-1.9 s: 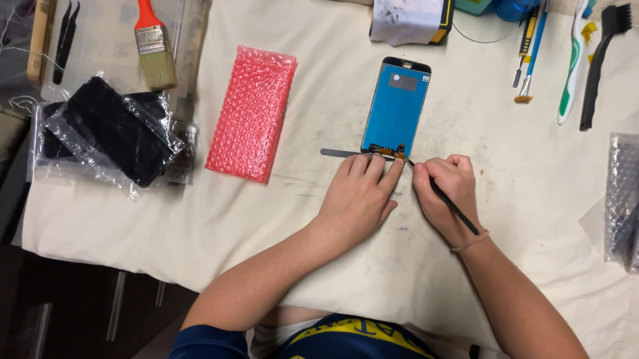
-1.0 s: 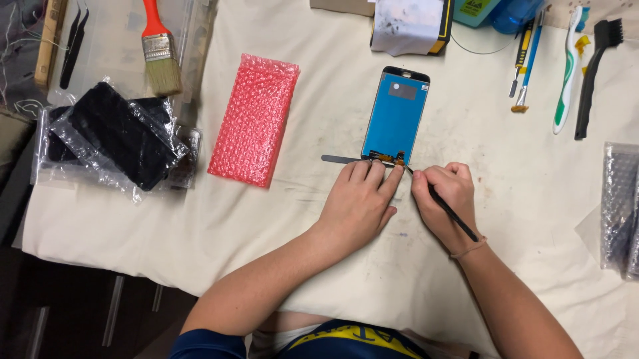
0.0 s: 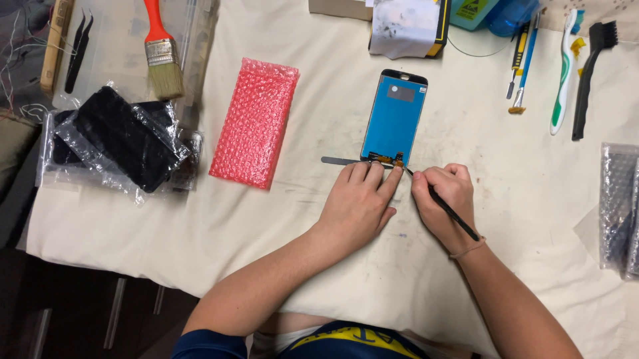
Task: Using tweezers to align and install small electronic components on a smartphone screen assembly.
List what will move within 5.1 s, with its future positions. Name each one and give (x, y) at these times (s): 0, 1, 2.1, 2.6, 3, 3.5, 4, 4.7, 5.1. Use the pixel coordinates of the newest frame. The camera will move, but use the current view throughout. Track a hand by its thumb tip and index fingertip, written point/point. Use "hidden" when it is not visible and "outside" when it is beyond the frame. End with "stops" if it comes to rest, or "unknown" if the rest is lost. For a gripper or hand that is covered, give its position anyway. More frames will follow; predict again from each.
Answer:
dark fine-tipped tweezers: (347, 162) (348, 162) (347, 161) (348, 161) (347, 162) (347, 162) (347, 162) (347, 162) (327, 162)
left hand: (393, 209)/(398, 169) (393, 209)/(398, 170) (393, 209)/(397, 168) (393, 209)/(398, 170) (393, 209)/(397, 170) (394, 209)/(398, 170) (393, 209)/(397, 170) (392, 210)/(397, 169) (375, 177)/(386, 162)

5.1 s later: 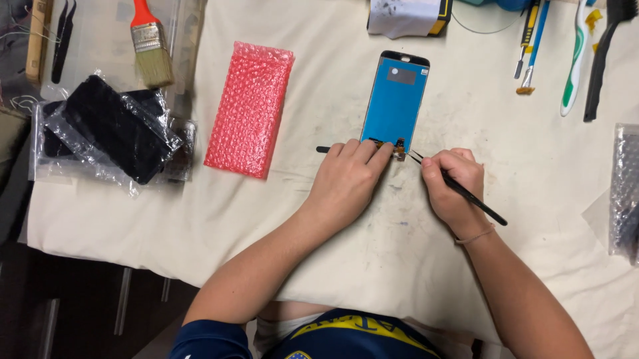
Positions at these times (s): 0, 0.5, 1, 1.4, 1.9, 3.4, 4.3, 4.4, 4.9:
long dark metal tweezers: (458, 187) (461, 187) (452, 187) (448, 189) (447, 190) (460, 148) (456, 150) stops
dark fine-tipped tweezers: (326, 150) (381, 171) (359, 169) (368, 150) (374, 141) stops
left hand: (376, 164)/(388, 148) (370, 167)/(375, 167) (346, 169)/(354, 164) (362, 151)/(367, 146) (362, 144)/(367, 139) (358, 142)/(360, 145) stops
right hand: (426, 157)/(431, 181) (430, 153)/(434, 176) (418, 158)/(421, 180) (411, 162)/(413, 179) (410, 165)/(413, 179) (412, 141)/(422, 132) (409, 140)/(423, 144) stops

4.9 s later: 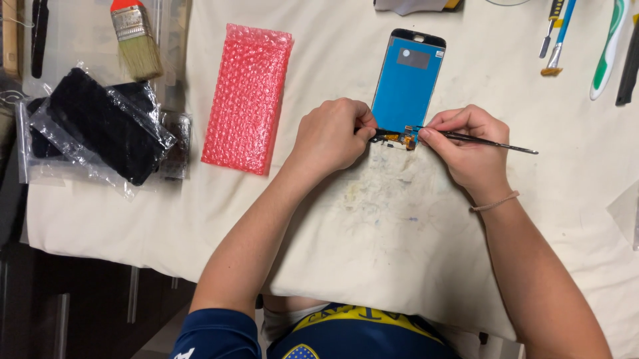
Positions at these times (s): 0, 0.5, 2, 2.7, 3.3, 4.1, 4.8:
long dark metal tweezers: (472, 140) (474, 140) (476, 140) (479, 139) (491, 139) (474, 141) (476, 141)
right hand: (423, 128)/(440, 131) (424, 129)/(439, 134) (426, 128)/(442, 134) (427, 126)/(444, 133) (442, 123)/(460, 135) (427, 127)/(442, 134) (426, 126)/(440, 134)

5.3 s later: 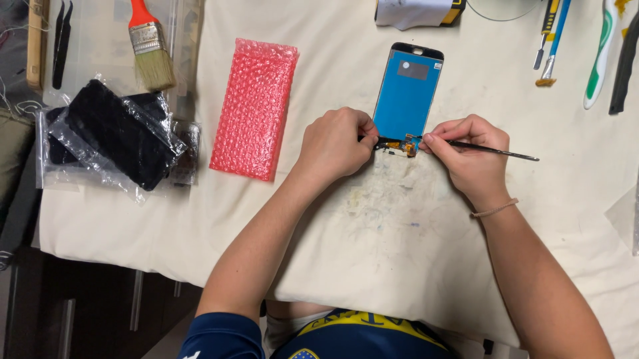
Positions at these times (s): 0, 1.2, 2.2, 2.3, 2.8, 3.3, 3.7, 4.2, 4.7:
long dark metal tweezers: (474, 148) (474, 150) (474, 148) (474, 149) (472, 148) (472, 148) (492, 157) (504, 155) (504, 147)
dark fine-tipped tweezers: (381, 140) (382, 140) (382, 140) (382, 140) (381, 140) (381, 139) (382, 140) (358, 143) (372, 158)
left hand: (366, 138)/(371, 142) (367, 136)/(370, 143) (366, 137)/(369, 144) (366, 137)/(369, 144) (366, 137)/(370, 143) (365, 137)/(370, 143) (366, 138)/(371, 143) (362, 147)/(366, 143) (361, 152)/(381, 140)
right hand: (425, 135)/(440, 141) (425, 133)/(439, 143) (425, 131)/(440, 141) (425, 131)/(440, 141) (421, 132)/(436, 140) (421, 133)/(436, 140) (444, 130)/(457, 143) (460, 128)/(472, 139) (454, 129)/(459, 123)

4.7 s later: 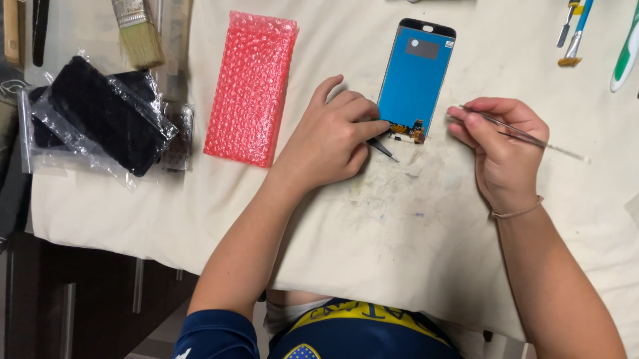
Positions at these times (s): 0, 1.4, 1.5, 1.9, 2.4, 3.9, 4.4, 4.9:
long dark metal tweezers: (521, 134) (476, 143) (476, 142) (475, 141) (477, 142) (484, 143) (451, 149) (433, 160)
dark fine-tipped tweezers: (376, 145) (386, 153) (386, 153) (389, 156) (392, 156) (382, 136) hidden hidden
left hand: (364, 137)/(386, 125) (373, 146)/(389, 130) (374, 145)/(390, 129) (376, 150)/(397, 129) (377, 153)/(398, 129) (372, 127)/(387, 113) (391, 141)/(358, 126) (383, 132)/(364, 126)
right hand: (466, 114)/(472, 107) (426, 140)/(438, 140) (427, 141)/(436, 140) (425, 139)/(435, 138) (428, 136)/(443, 141) (429, 135)/(442, 128) (425, 129)/(425, 114) (395, 159)/(411, 132)

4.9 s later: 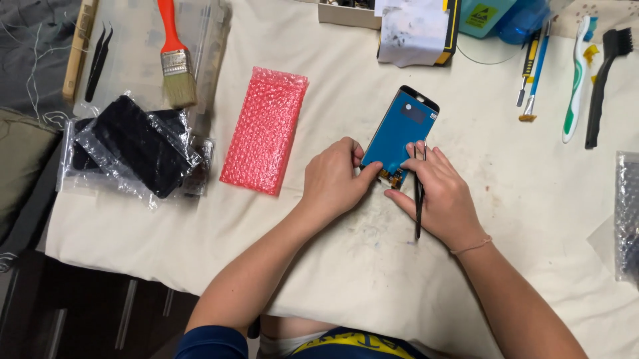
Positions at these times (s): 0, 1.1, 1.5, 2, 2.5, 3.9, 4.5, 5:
blue-backed smartphone screen assembly: (400, 137) (366, 131) (362, 128) (357, 126) (357, 126) (371, 138) stops
long dark metal tweezers: (419, 192) (452, 201) (436, 204) (429, 201) (421, 204) (460, 188) (470, 151) (432, 164)
left hand: (376, 168)/(359, 162) (396, 172)/(387, 157) (392, 170)/(387, 163) (385, 168)/(381, 175) (391, 165)/(388, 176) (416, 190)/(394, 198) (384, 199)/(404, 165) (395, 203)/(409, 160)
right hand: (386, 191)/(400, 168) (423, 178)/(429, 163) (405, 182)/(406, 171) (408, 185)/(411, 174) (406, 184)/(401, 179) (443, 166)/(440, 159) (471, 156)/(482, 132) (437, 167)/(432, 158)

